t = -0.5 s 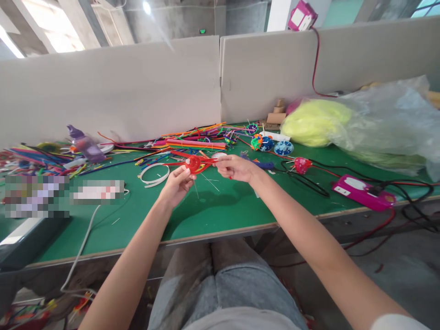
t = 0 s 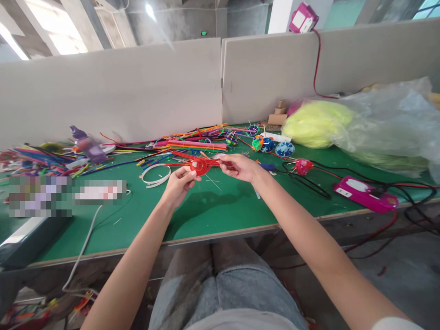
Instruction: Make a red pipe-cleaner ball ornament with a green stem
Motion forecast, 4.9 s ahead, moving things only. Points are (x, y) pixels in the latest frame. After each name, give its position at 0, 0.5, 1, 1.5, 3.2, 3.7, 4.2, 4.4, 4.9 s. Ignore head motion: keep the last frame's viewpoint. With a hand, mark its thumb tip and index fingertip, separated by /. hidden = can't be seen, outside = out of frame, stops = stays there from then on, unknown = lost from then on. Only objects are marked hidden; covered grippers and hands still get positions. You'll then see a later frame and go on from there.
right hand: (218, 158)/(219, 163) (218, 151)/(227, 161) (222, 148)/(220, 154) (215, 150)/(216, 160) (219, 148)/(216, 156) unknown

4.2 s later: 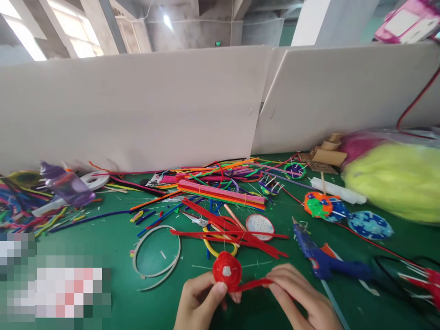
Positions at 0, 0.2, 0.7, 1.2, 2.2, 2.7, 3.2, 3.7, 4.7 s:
red woven pipe-cleaner ball with white spokes: (227, 272) (237, 280) (251, 304) (258, 309) (258, 317) (260, 314) (259, 314) (256, 302) (266, 286)
left hand: (227, 280)/(239, 300) (242, 292)/(251, 309) (257, 326)/outside (260, 323)/(256, 308) (254, 327)/(249, 317) (252, 320)/(253, 320) (249, 313)/(248, 328) (241, 299)/(238, 289) (122, 272)/(126, 251)
right hand: (268, 286)/(260, 290) (290, 293)/(270, 284) (276, 304)/(263, 314) (286, 317)/(283, 329) (285, 322)/outside (285, 318)/outside outside (275, 328)/(274, 329) (282, 312)/(275, 304)

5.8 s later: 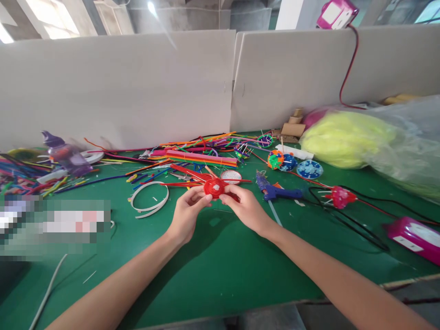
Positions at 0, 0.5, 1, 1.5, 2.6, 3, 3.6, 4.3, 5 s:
red woven pipe-cleaner ball with white spokes: (214, 188) (212, 186) (212, 186) (212, 188) (194, 176) (202, 180) (212, 187) (211, 186) (215, 189)
left hand: (214, 196)/(211, 189) (211, 192)/(208, 188) (210, 191)/(209, 189) (216, 200)/(212, 189) (198, 184)/(193, 177) (204, 189)/(201, 181) (214, 198)/(209, 189) (214, 197)/(210, 188) (217, 201)/(212, 191)
right hand: (220, 194)/(219, 199) (220, 196)/(225, 201) (222, 196)/(227, 202) (221, 197)/(226, 201) (230, 188)/(232, 193) (238, 176)/(240, 181) (242, 172)/(244, 176) (225, 188)/(228, 194) (222, 194)/(226, 198)

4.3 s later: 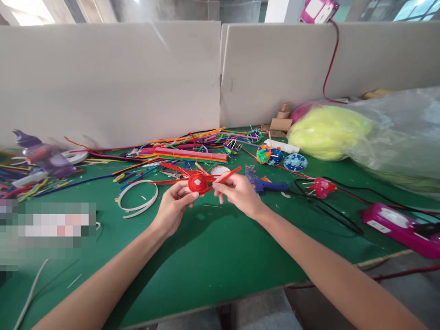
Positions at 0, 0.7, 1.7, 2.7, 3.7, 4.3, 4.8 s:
red woven pipe-cleaner ball with white spokes: (198, 183) (202, 186) (206, 191) (206, 192) (208, 193) (209, 196) (208, 203)
left hand: (201, 193)/(197, 185) (204, 197)/(199, 188) (203, 196)/(201, 193) (204, 196)/(201, 196) (205, 198)/(202, 196) (202, 195)/(204, 193) (206, 198)/(203, 205)
right hand: (212, 184)/(216, 190) (209, 190)/(213, 194) (214, 187)/(214, 191) (214, 186)/(216, 193) (214, 185)/(222, 193) (214, 188)/(220, 192) (214, 199)/(213, 199)

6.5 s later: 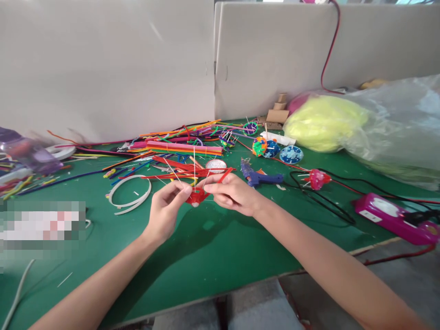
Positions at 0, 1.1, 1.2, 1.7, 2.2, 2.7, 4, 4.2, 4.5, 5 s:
red woven pipe-cleaner ball with white spokes: (196, 195) (199, 194) (200, 196) (196, 190) stops
left hand: (191, 188)/(191, 195) (196, 192)/(195, 182) (196, 192)/(195, 181) (188, 183)/(189, 175) (190, 185)/(191, 169) (188, 183)/(189, 174) (188, 184)/(190, 178) stops
right hand: (204, 189)/(200, 190) (201, 192)/(210, 193) (201, 194)/(209, 194) (203, 183)/(205, 185) (202, 184)/(204, 188) stops

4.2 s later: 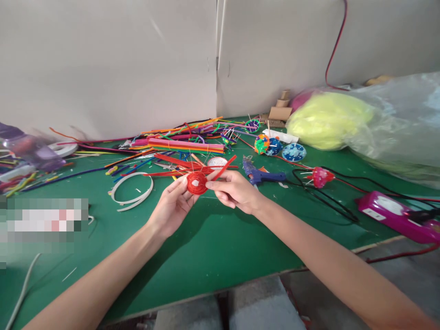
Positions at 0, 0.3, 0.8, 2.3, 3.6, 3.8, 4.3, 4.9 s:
red woven pipe-cleaner ball with white spokes: (197, 182) (196, 183) (197, 184) (200, 178) (197, 176) (194, 173) (197, 175) (200, 177)
left hand: (191, 180)/(193, 175) (191, 180)/(192, 176) (192, 180)/(193, 177) (202, 190)/(197, 181) (198, 186)/(196, 175) stops
right hand: (204, 184)/(204, 183) (204, 184)/(207, 183) (202, 186)/(204, 184) (202, 190)/(202, 186) (203, 181)/(206, 181) (209, 171)/(213, 182) (212, 168)/(215, 177) (212, 172)/(208, 173)

